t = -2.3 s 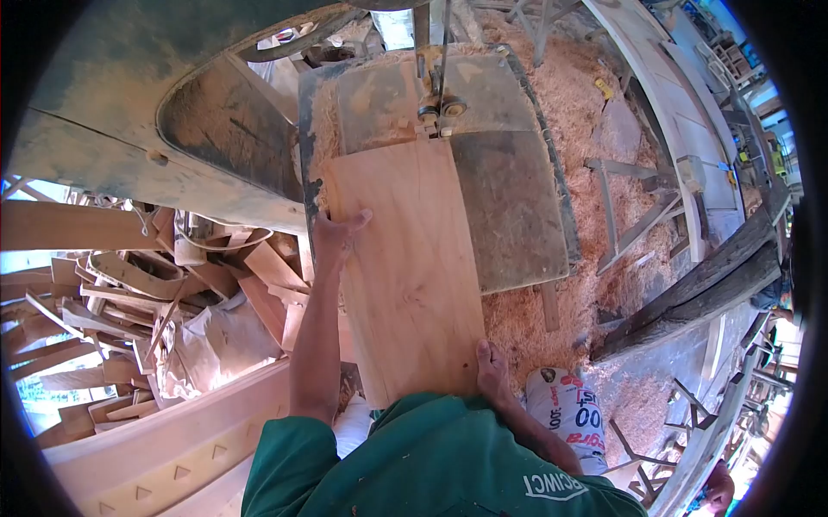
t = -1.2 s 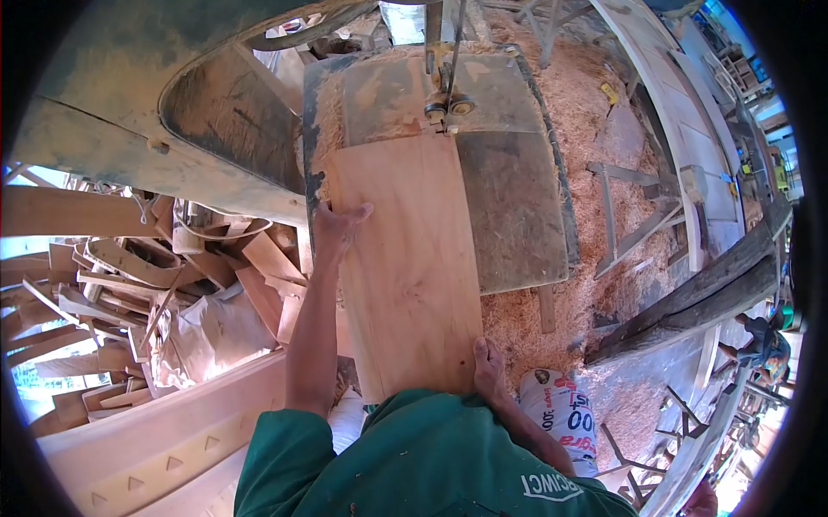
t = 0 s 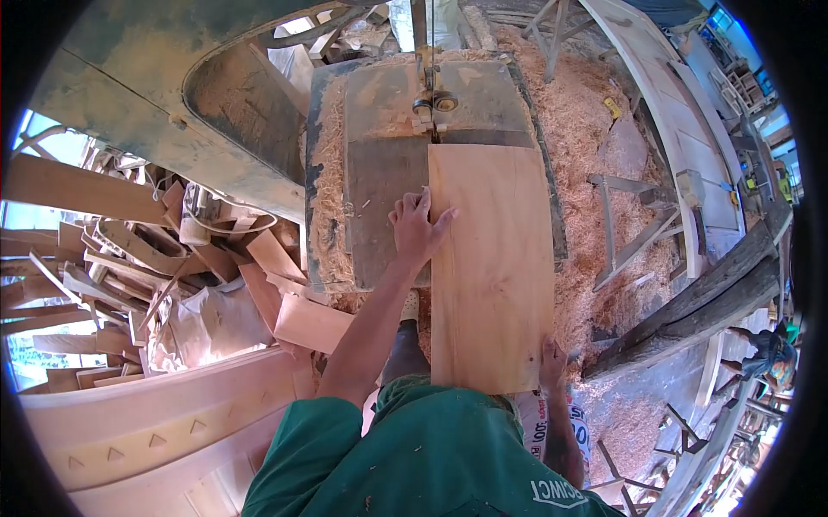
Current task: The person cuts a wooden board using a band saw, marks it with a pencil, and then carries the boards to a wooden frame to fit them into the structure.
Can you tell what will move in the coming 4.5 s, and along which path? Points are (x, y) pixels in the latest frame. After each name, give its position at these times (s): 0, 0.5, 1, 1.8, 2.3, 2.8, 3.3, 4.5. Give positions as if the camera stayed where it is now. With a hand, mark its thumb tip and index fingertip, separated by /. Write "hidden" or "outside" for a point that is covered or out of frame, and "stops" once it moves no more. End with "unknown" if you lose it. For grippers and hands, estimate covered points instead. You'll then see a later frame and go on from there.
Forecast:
rectangular light wooden board: (492, 265) (490, 258) (489, 254) (489, 252) (489, 251) (491, 251) (489, 249) (497, 266)
left hand: (454, 216)/(425, 191) (452, 206)/(423, 184) (451, 202)/(422, 181) (450, 201)/(421, 180) (451, 200)/(422, 180) (451, 200)/(422, 180) (452, 199)/(422, 179) (462, 217)/(436, 193)

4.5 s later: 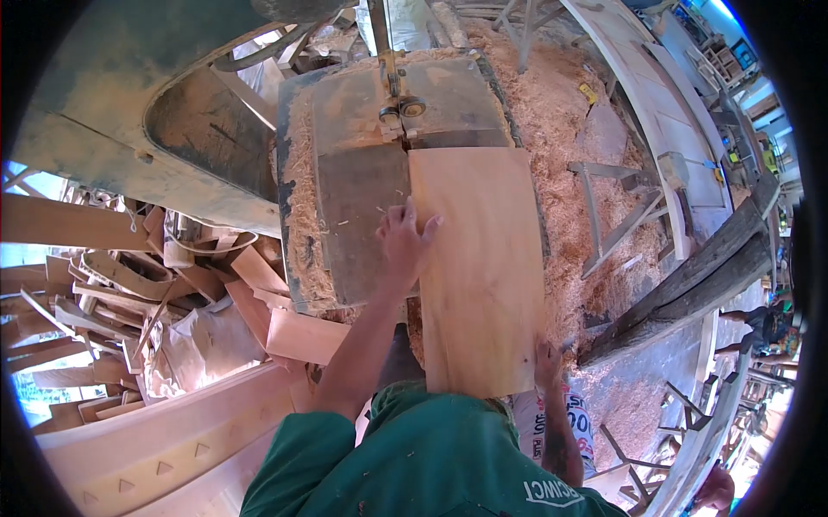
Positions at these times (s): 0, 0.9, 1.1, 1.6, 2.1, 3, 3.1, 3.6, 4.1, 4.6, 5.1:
rectangular light wooden board: (479, 269) (431, 262) (436, 260) (452, 278) (414, 287) (379, 273) (378, 272) stops
left hand: (439, 223)/(410, 200) (362, 343)/(340, 331) (343, 319)/(314, 308) (353, 229)/(334, 211) (377, 337)/(368, 336) (340, 292)/(330, 293) (339, 291)/(333, 290) (336, 290)/(336, 286) stops
right hand: (542, 337)/(532, 352) (503, 276)/(522, 261) (571, 229)/(600, 220) (541, 347)/(540, 336) (486, 385)/(475, 373) (456, 357)/(451, 345) (454, 356)/(448, 343) stops

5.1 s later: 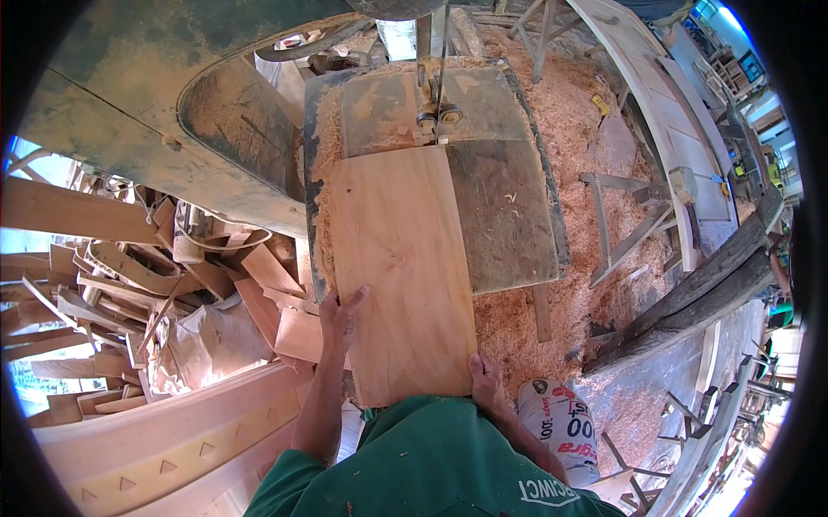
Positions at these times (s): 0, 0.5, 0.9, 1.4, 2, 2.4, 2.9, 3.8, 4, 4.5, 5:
rectangular light wooden board: (405, 270) (405, 270) (405, 269) (404, 268) (419, 286) (484, 291) (496, 280) (498, 265) stops
left hand: (365, 289)/(361, 284) (364, 289)/(360, 285) (365, 289)/(361, 282) (365, 289)/(359, 282) (383, 310)/(372, 314) (436, 307)/(438, 319) (448, 303)/(455, 305) (453, 285)/(457, 287) stops
right hand: (474, 357)/(469, 346) (475, 355)/(468, 344) (475, 355)/(468, 343) (474, 354)/(468, 342) (491, 369)/(484, 359) (545, 366)/(536, 379) (554, 350)/(544, 363) (558, 338)/(550, 352) stops

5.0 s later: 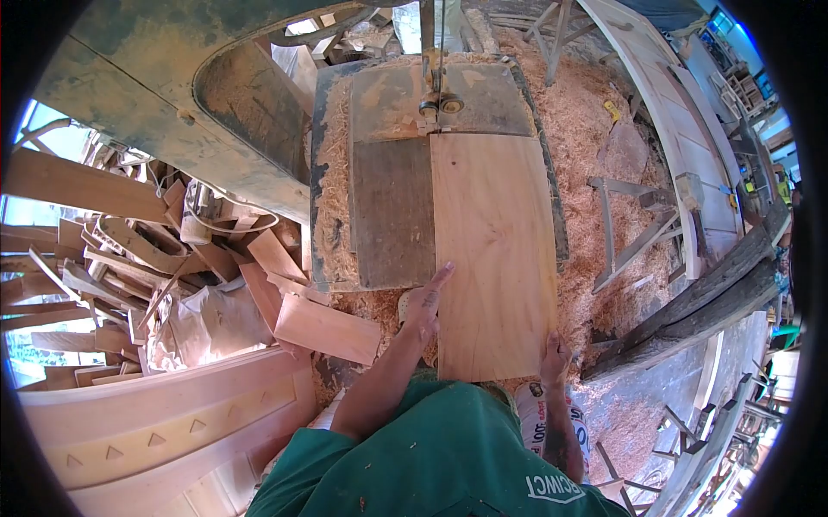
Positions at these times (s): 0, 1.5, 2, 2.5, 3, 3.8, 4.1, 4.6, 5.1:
rectangular light wooden board: (495, 253) (502, 248) (503, 251) (509, 281) (516, 296) (544, 240) (541, 214) (539, 213) (536, 196)
left hand: (451, 266)/(453, 275) (461, 266)/(463, 274) (456, 266)/(459, 281) (503, 332)/(494, 336) (469, 284)/(451, 237) (457, 289)/(440, 231) (465, 278)/(439, 219) unknown
right hand: (555, 331)/(547, 348) (564, 323)/(552, 328) (563, 323)/(553, 328) (578, 342)/(566, 344) (529, 373)/(506, 382) (634, 287)/(629, 293) (635, 242)/(633, 241) (633, 224)/(631, 224) (633, 221)/(632, 220)

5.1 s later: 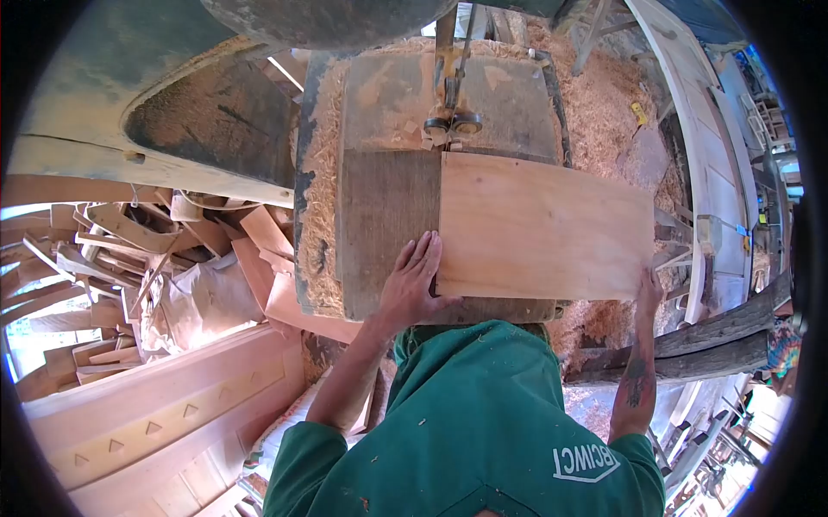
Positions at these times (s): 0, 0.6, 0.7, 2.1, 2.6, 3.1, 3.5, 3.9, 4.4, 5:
rectangular light wooden board: (549, 229) (549, 226) (551, 228) (550, 223) (550, 221) (549, 220) (550, 222) (552, 261) (541, 278) (536, 288)
right hand: (646, 265)/(645, 261) (646, 264)/(646, 259) (646, 265)/(646, 259) (646, 263)/(645, 259) (646, 260)/(646, 259) (645, 261)/(645, 257) (644, 264)/(643, 261) (627, 329)/(622, 335) (550, 388)/(550, 382) (559, 396)/(550, 381)

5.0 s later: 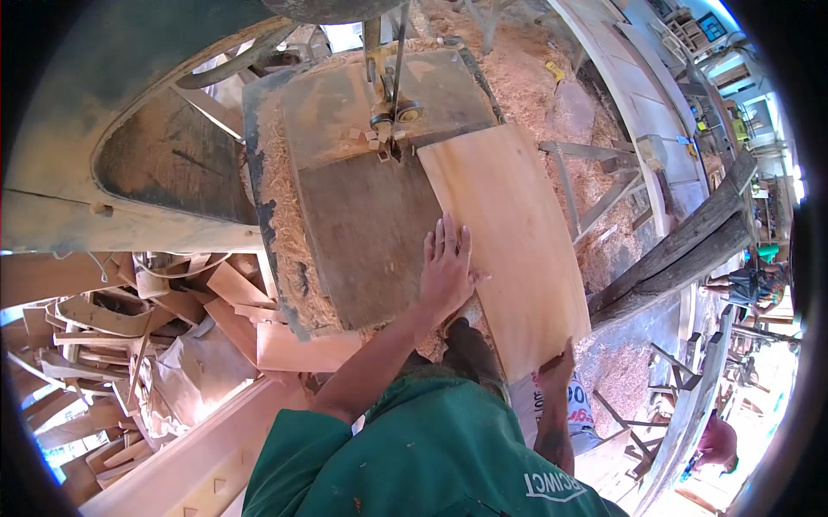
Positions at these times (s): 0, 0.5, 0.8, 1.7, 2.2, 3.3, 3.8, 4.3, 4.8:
rectangular light wooden board: (512, 246) (512, 252) (519, 269) (498, 272) (477, 287) (506, 196) (506, 187) stops
left hand: (486, 274)/(464, 228) (479, 273)/(458, 231) (478, 323)/(485, 278) (479, 384)/(448, 357) (419, 363)/(399, 351) (418, 234)/(396, 213) (421, 225)/(399, 205) stops
right hand: (570, 338)/(556, 329) (575, 332)/(573, 320) (585, 336)/(580, 329) (542, 363)/(534, 358) (493, 343)/(488, 335) (592, 187)/(592, 184) (592, 177)/(592, 173) stops

